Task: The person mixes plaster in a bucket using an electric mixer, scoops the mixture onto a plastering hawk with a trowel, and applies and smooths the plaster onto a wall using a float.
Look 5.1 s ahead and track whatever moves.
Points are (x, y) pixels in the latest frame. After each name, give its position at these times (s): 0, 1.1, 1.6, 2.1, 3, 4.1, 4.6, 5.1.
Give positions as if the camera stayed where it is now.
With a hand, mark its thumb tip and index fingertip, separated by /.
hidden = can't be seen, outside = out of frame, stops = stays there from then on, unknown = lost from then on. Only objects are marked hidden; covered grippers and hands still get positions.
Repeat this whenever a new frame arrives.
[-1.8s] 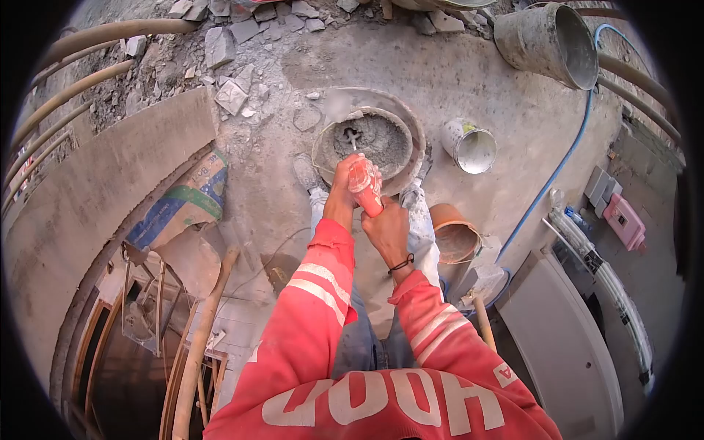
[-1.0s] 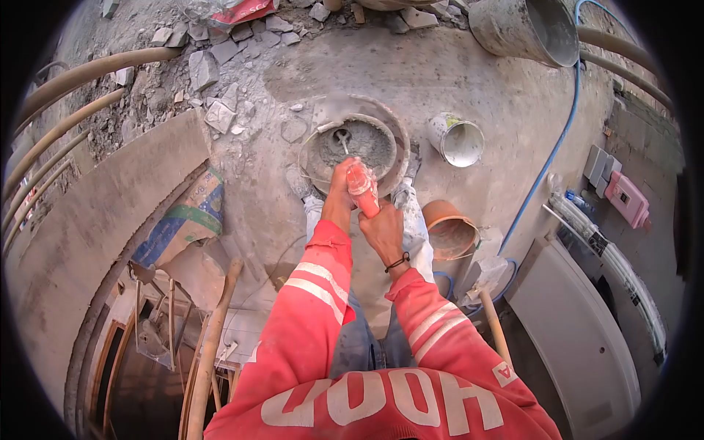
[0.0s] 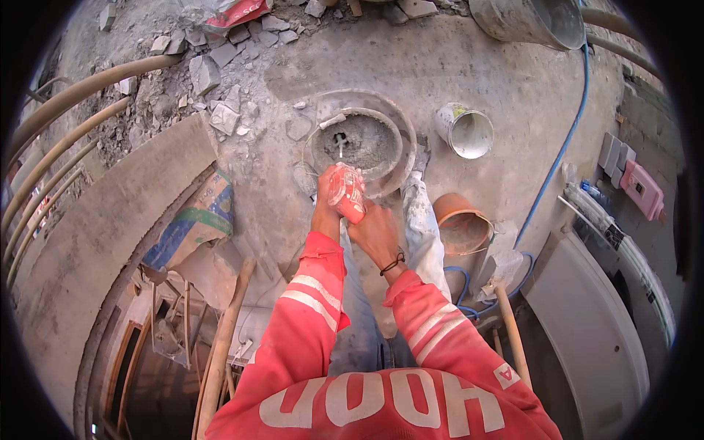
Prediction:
red electric mixer with paddle: (345, 189) (377, 176) (389, 188) (379, 214) (336, 221) (397, 205) (371, 198) (332, 197)
left hand: (338, 163)/(352, 170) (372, 148)/(382, 158) (388, 159)/(394, 170) (379, 188)/(382, 193) (327, 202)/(343, 199) (400, 177)/(394, 180) (368, 172)/(375, 179) (318, 174)/(334, 175)
right hand: (357, 219)/(364, 215) (385, 207)/(394, 203) (391, 218)/(398, 216) (379, 245)/(386, 240) (344, 251)/(351, 245) (385, 230)/(384, 232) (374, 228)/(382, 226) (346, 223)/(354, 218)

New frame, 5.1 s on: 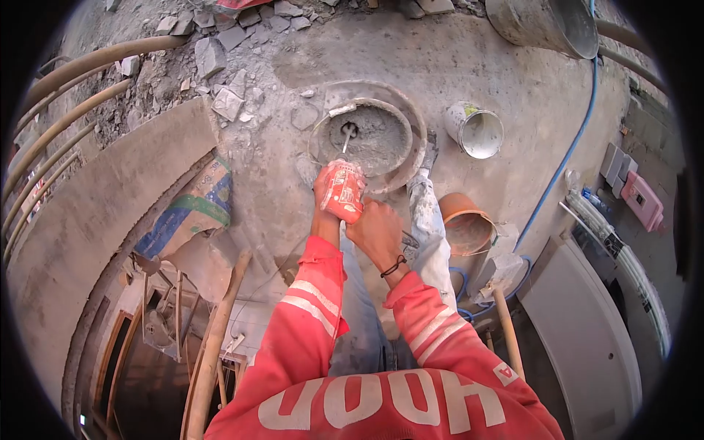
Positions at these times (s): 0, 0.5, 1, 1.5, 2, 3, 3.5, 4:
red electric mixer with paddle: (342, 188) (333, 184) (349, 177) (365, 183) (361, 190) (382, 188) (381, 196) (364, 200)
left hand: (328, 164)/(345, 166) (319, 157)/(341, 159) (332, 153)/(356, 155) (353, 157)/(365, 163) (350, 166)/(362, 172) (378, 159)/(385, 168) (376, 168)/(382, 178) (356, 172)/(367, 180)
right hand: (358, 217)/(366, 212) (350, 209)/(357, 201) (368, 204)/(376, 198) (379, 212)/(386, 209) (371, 218)/(382, 215) (386, 219)/(392, 217) (386, 227)/(393, 224) (369, 227)/(381, 225)

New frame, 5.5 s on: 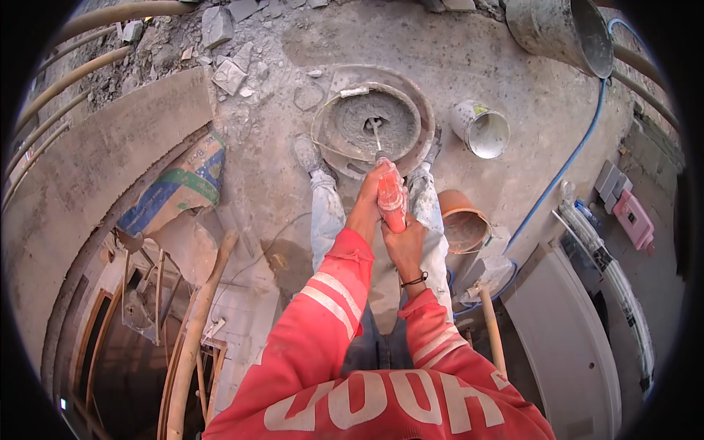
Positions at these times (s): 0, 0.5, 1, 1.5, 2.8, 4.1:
red electric mixer with paddle: (391, 192) (374, 184) (395, 188) (398, 199) (360, 200) (399, 178)
left hand: (391, 163)/(393, 169) (373, 153)/(380, 163) (395, 159)/(397, 167) (400, 170)/(401, 178) (356, 169)/(365, 177) (396, 149)/(397, 158)
right hand: (387, 220)/(393, 216) (375, 215)/(382, 211) (389, 221)/(394, 219) (391, 226)/(397, 229) (359, 232)/(369, 229) (388, 207)/(392, 209)

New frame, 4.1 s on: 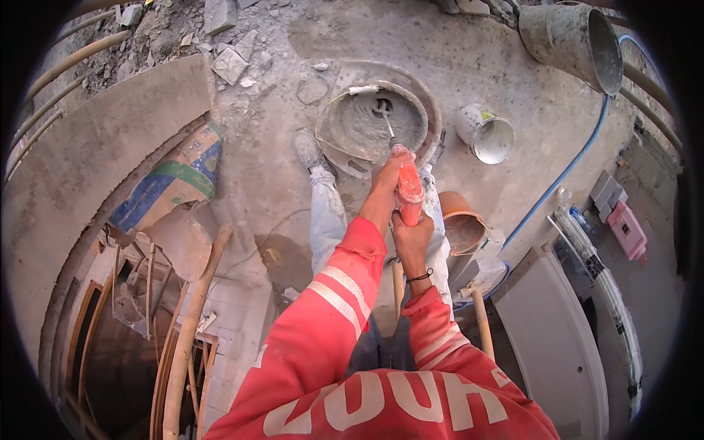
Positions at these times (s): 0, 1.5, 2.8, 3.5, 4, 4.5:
red electric mixer with paddle: (408, 183) (389, 190) (405, 202) (385, 210) (362, 212) (364, 190)
left hand: (406, 153)/(406, 161) (389, 162)/(390, 168) (405, 173)/(407, 182) (384, 182)/(390, 189) (358, 186)/(370, 191) (360, 161)/(372, 166)
right hand: (397, 213)/(400, 215) (389, 214)/(393, 217) (404, 223)/(401, 236) (377, 234)/(387, 236) (352, 240)/(373, 242) (357, 214)/(379, 219)

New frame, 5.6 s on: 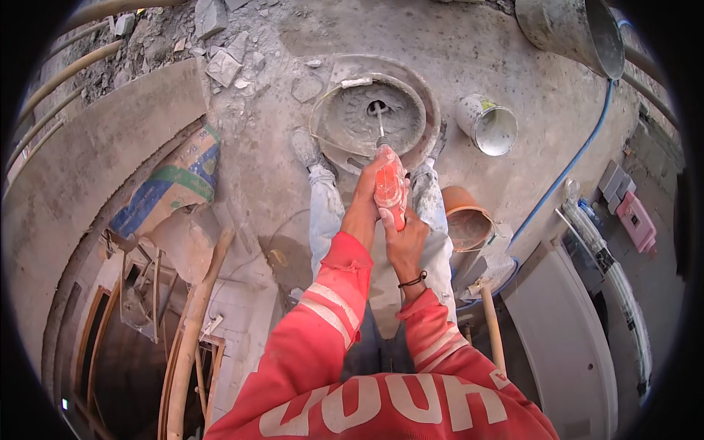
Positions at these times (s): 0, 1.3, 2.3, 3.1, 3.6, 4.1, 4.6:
red electric mixer with paddle: (389, 184) (371, 198) (362, 190) (415, 180) (406, 189) (383, 178) (362, 180)
left hand: (390, 154)/(395, 161) (368, 171)/(380, 178) (358, 160)/(370, 167) (416, 154)/(417, 159) (407, 161)/(410, 168) (385, 150)/(392, 156) (360, 153)/(370, 158)
right hand: (384, 210)/(394, 209) (361, 229)/(378, 224) (353, 217)/(374, 220) (409, 204)/(412, 208) (402, 210)/(408, 215) (376, 203)/(389, 200) (354, 206)/(371, 208)

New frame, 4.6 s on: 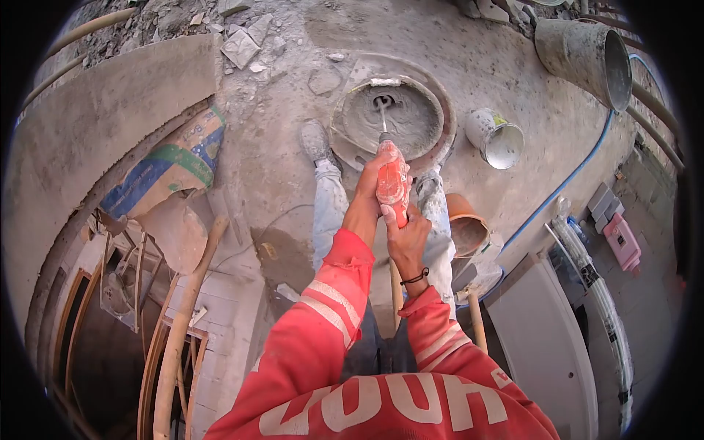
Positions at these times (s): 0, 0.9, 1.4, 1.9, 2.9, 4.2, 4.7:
red electric mixer with paddle: (392, 179) (399, 197) (404, 202) (403, 207) (393, 198) (421, 186) (400, 184)
left hand: (392, 152)/(399, 159) (400, 172)/(406, 178) (407, 178)/(414, 182) (405, 183)/(412, 185) (392, 170)/(398, 176) (423, 156)/(426, 166) (400, 153)/(406, 164)
right hand: (385, 205)/(396, 208) (389, 224)/(402, 225) (395, 228)/(408, 228) (394, 232)/(409, 236) (387, 225)/(403, 230) (417, 210)/(422, 208) (390, 214)/(406, 218)

